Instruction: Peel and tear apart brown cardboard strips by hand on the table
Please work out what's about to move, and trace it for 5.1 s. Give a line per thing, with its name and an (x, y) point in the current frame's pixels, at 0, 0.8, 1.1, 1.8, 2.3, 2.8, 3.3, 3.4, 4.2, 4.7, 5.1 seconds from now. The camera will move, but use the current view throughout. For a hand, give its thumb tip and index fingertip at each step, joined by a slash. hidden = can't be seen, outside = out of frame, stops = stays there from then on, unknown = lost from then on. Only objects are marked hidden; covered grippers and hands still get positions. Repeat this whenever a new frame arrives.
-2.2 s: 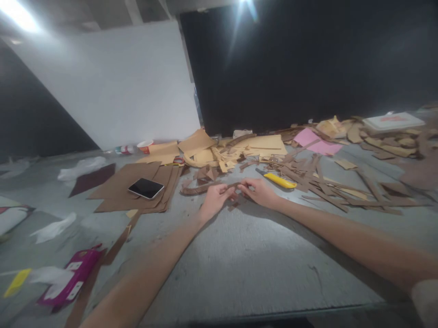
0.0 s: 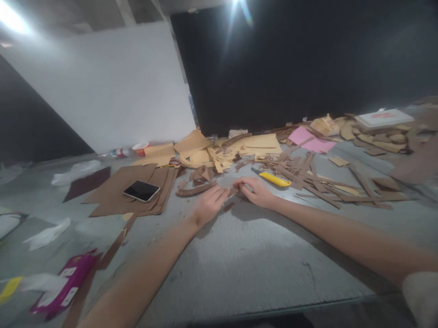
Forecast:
left hand: (226, 198)/(233, 191) (229, 188)/(224, 200) (227, 188)/(223, 199) (222, 195)/(231, 197) (225, 196)/(232, 192) (224, 195)/(233, 192) (225, 195)/(234, 192) (224, 196)/(234, 192) (218, 197)/(231, 191) (219, 197)/(231, 191) (220, 197)/(232, 195)
right hand: (238, 185)/(233, 188) (233, 189)/(237, 195) (233, 193)/(228, 188) stops

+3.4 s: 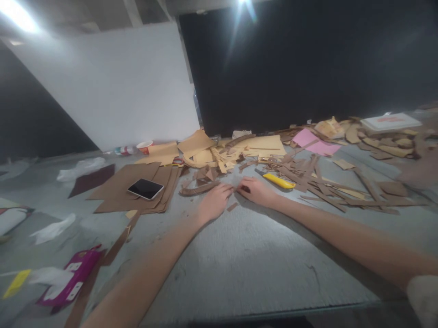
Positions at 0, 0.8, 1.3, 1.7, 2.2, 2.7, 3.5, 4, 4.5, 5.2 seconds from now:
left hand: (228, 196)/(238, 192) (221, 197)/(234, 191) (222, 197)/(235, 191) (223, 197)/(235, 195) (224, 196)/(236, 193) (224, 197)/(238, 195) (228, 197)/(240, 194) (236, 200)/(240, 193) stops
right hand: (238, 190)/(239, 193) (237, 191)/(239, 191) (237, 192)/(238, 192) (238, 192)/(238, 192) (239, 191)/(240, 192) (238, 188)/(240, 191) (237, 187)/(242, 189) (241, 190)/(251, 199) (242, 193)/(251, 202) (239, 191)/(245, 200)

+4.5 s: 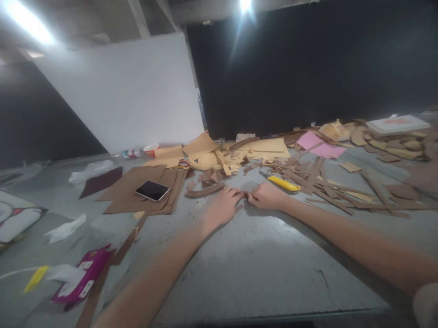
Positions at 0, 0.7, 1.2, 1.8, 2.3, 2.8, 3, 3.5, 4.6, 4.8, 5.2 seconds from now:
left hand: (243, 203)/(246, 195) (241, 203)/(245, 194) (242, 204)/(247, 200) (234, 199)/(240, 193) (235, 199)/(240, 193) stops
right hand: (247, 195)/(256, 204) (244, 193)/(250, 202) (248, 179)/(245, 189) (247, 182)/(249, 192) (247, 184)/(249, 191) (245, 189)/(245, 193) (246, 190)/(246, 195) (249, 192)/(242, 194) (250, 197)/(246, 200) (250, 198)/(247, 201) (250, 193)/(251, 200)

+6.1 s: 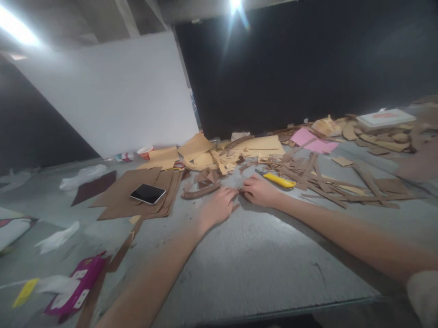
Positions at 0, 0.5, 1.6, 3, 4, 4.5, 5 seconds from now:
small brown cardboard strip: (240, 190) (238, 190) (237, 194) (237, 180) (239, 187) (240, 184) (239, 183)
left hand: (231, 200)/(240, 194) (229, 198)/(239, 196) (229, 198)/(238, 194) (239, 180)/(238, 188) (242, 188)/(239, 198) (243, 184)/(241, 194) (241, 184)/(239, 193)
right hand: (244, 192)/(242, 196) (243, 192)/(238, 193) (238, 195)/(243, 193) (240, 181)/(246, 190) (240, 185)/(243, 191) (241, 181)/(244, 190) (241, 180)/(243, 189)

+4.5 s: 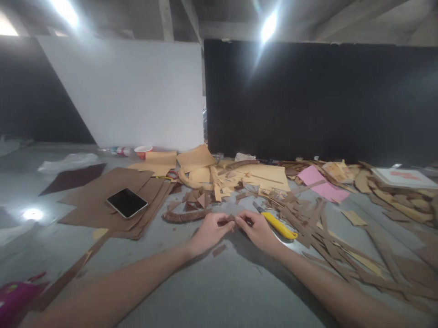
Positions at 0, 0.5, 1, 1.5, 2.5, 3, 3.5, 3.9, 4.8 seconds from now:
left hand: (237, 222)/(233, 231) (235, 220)/(231, 230) (234, 217)/(231, 227) (233, 216)/(230, 225) (236, 219)/(232, 228) (235, 218)/(231, 226) (234, 217)/(230, 226) (234, 216)/(233, 214) (234, 215)/(233, 221)
right hand: (236, 217)/(237, 227) (236, 216)/(236, 225) (237, 215)/(239, 224) (239, 217)/(237, 218) (238, 215)/(239, 221) stops

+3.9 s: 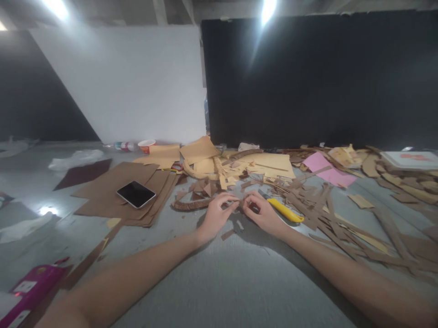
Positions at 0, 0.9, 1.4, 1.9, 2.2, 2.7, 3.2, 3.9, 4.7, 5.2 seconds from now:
left hand: (240, 202)/(239, 201) (240, 202)/(238, 207) stops
right hand: (243, 206)/(247, 211) (244, 202)/(244, 209) (243, 203)/(244, 211) (243, 205)/(244, 212) (241, 206)/(242, 207) (243, 206)/(241, 203) (241, 209)/(238, 203) (244, 207)/(240, 205) (244, 208)/(240, 209) (243, 208)/(242, 206)

